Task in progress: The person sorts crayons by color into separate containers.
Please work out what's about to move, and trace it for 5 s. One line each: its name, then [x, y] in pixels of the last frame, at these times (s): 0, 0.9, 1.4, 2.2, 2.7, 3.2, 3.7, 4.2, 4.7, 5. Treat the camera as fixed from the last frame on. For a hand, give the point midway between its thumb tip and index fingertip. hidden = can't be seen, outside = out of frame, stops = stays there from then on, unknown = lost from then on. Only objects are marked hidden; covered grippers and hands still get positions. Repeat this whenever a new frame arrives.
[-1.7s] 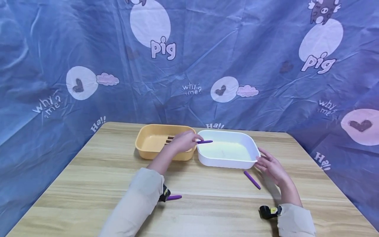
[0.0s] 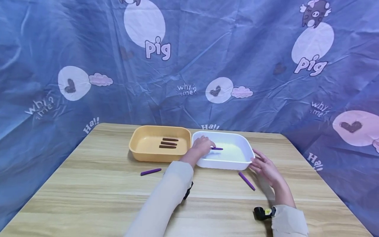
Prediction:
purple crayon: [166, 202] [166, 202] [166, 202] [166, 202] [167, 203] [169, 190] [170, 187] [172, 183] [179, 176] [185, 171]
left hand: [216, 148] [215, 148] [208, 146] [170, 201] [164, 207] [168, 192] [169, 188] [170, 184] [177, 177] [183, 172]

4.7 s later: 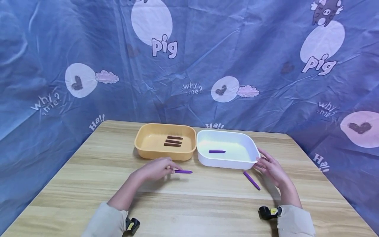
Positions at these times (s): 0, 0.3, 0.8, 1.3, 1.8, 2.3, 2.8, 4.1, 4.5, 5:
purple crayon: [183, 172] [189, 167] [200, 158] [210, 150] [218, 143] [221, 140] [220, 140] [219, 148] stops
left hand: [180, 172] [187, 168] [198, 159] [209, 151] [217, 143] [221, 140] [220, 140] [219, 147] [221, 143] [205, 142]

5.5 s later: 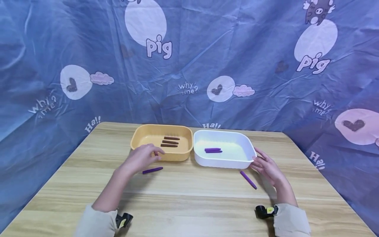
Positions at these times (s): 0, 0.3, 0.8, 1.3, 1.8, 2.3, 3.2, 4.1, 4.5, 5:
purple crayon: [153, 170] [153, 170] [154, 170] [154, 170] [153, 170] [153, 169] [158, 168] [169, 165] [178, 160] [188, 155]
left hand: [165, 157] [152, 166] [152, 173] [153, 174] [150, 173] [150, 171] [155, 170] [166, 166] [174, 161] [185, 155]

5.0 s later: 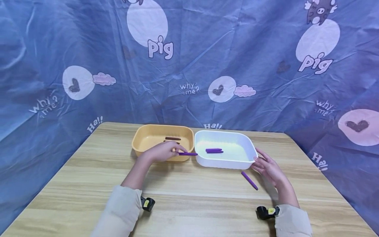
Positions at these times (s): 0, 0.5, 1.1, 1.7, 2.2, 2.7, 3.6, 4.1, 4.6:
purple crayon: [188, 154] [199, 145] [209, 141] [218, 144] [218, 142] [217, 147] stops
left hand: [185, 154] [197, 146] [208, 142] [217, 144] [217, 143] [217, 146] [215, 142] [211, 161] [207, 159]

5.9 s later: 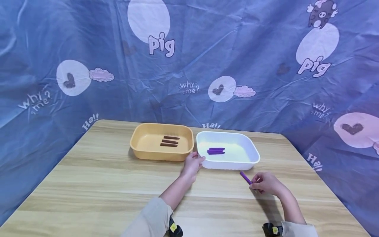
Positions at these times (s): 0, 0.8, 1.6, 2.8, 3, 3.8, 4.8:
purple crayon: [248, 180] [249, 179] [252, 171] [232, 146] [229, 142] [217, 140] [217, 147]
right hand: [257, 188] [262, 187] [263, 176] [244, 149] [240, 145] [226, 141] [228, 147]

